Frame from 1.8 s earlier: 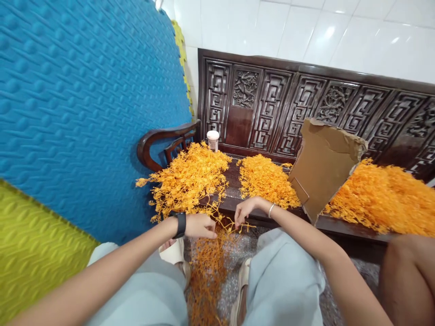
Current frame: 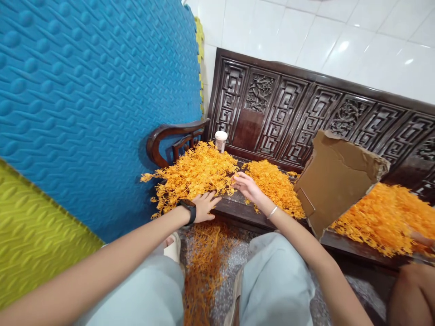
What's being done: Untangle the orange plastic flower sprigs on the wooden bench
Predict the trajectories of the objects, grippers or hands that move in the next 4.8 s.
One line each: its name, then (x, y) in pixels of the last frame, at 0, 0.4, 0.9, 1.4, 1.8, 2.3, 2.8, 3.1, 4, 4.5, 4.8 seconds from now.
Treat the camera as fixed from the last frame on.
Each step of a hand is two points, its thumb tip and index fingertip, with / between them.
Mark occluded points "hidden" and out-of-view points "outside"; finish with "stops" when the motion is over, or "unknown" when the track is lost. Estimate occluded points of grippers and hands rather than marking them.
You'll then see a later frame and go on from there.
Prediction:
orange plastic flower sprig: (224, 181) (239, 171) (245, 173) (245, 176) (249, 179) (238, 192) (238, 190) (237, 203) (229, 222) (225, 231) (230, 221)
left hand: (213, 216)/(221, 198) (218, 194)/(232, 183) (214, 196)/(232, 188) (223, 194)/(230, 189) (224, 182)/(225, 180) (223, 189)/(231, 185) (216, 176)/(218, 176) (214, 177)/(215, 176) unknown
right hand: (235, 179)/(236, 178) (253, 166)/(257, 165) (266, 160)/(267, 162) (263, 161)/(263, 164) (268, 160)/(269, 167) (256, 171)/(259, 176) (251, 184)/(254, 183) (239, 209)/(242, 204) unknown

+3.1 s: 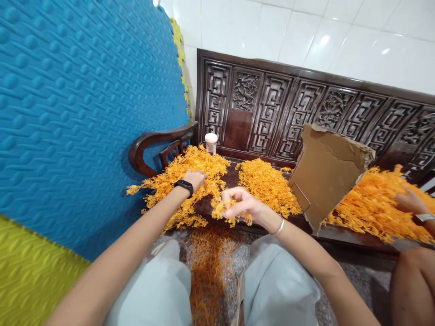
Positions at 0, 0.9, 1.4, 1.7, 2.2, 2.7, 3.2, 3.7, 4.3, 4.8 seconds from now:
orange plastic flower sprig: (226, 208) (220, 228) (217, 239) (221, 227) (229, 217) (246, 219) (233, 220) (256, 235) (270, 301) (239, 272)

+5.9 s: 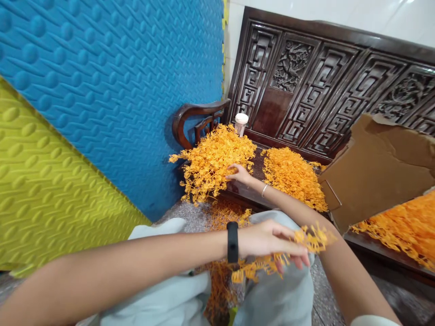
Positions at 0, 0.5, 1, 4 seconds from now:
orange plastic flower sprig: (273, 259) (291, 215) (278, 213) (265, 219)
left hand: (317, 255)/(310, 270) (316, 192)/(316, 191) (302, 191)/(297, 193) (285, 207)/(284, 208)
right hand: (226, 178)/(228, 171) (279, 175)/(277, 171) (295, 164)/(280, 170) unknown

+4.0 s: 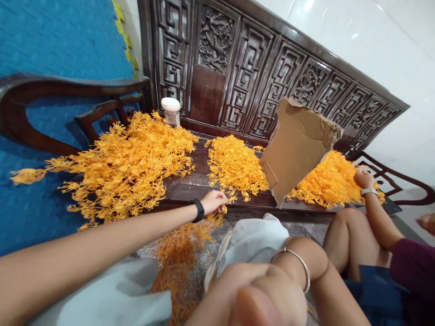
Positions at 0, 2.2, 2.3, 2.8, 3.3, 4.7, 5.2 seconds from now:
orange plastic flower sprig: (207, 224) (205, 213) (206, 211) (206, 207) (209, 233) (199, 211) (197, 230)
left hand: (229, 202)/(227, 204) (222, 188)/(218, 193) (220, 186)/(216, 189) (219, 180)/(217, 186) (230, 199)/(226, 205) (211, 188)/(212, 190) (218, 200)/(216, 202)

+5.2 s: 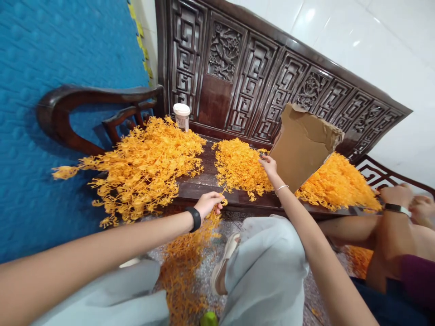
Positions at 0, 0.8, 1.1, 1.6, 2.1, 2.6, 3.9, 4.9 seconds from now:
orange plastic flower sprig: (209, 224) (207, 208) (208, 206) (211, 218) (207, 201) (210, 202) (211, 199) (225, 201)
left hand: (228, 196)/(227, 198) (221, 184)/(220, 183) (223, 181)/(223, 180) (229, 186)/(230, 190) (225, 174)/(227, 175) (217, 171)/(222, 171) (224, 159)/(224, 165) (240, 168)/(246, 173)
right hand: (261, 159)/(262, 157) (222, 183)/(224, 184) (225, 176)/(227, 178) (261, 161)/(264, 161) (232, 175)/(231, 180) (210, 195)/(217, 191) (225, 163)/(227, 169) (254, 161)/(256, 161)

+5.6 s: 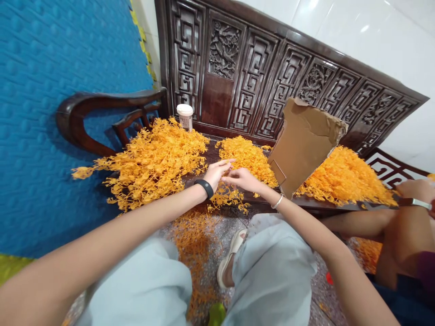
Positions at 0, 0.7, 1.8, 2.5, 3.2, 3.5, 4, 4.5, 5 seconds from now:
orange plastic flower sprig: (226, 195) (220, 193) (229, 183) (216, 200) (215, 183) (215, 177) (214, 189) (205, 209) (177, 223)
left hand: (232, 165)/(237, 160) (232, 166)/(233, 168) (228, 160)/(228, 165) (229, 183)/(230, 179) (221, 165)/(224, 156) (227, 160)/(228, 148) (229, 167)/(223, 156) (226, 176)/(228, 177) (226, 162)/(223, 175)
right hand: (221, 181)/(229, 187) (234, 177)/(233, 181) (240, 152)/(238, 156) (255, 157)/(255, 153) (229, 175)/(233, 175) (220, 183)/(221, 179) (230, 170)/(229, 170) (233, 168)/(235, 170) (232, 158)/(235, 162)

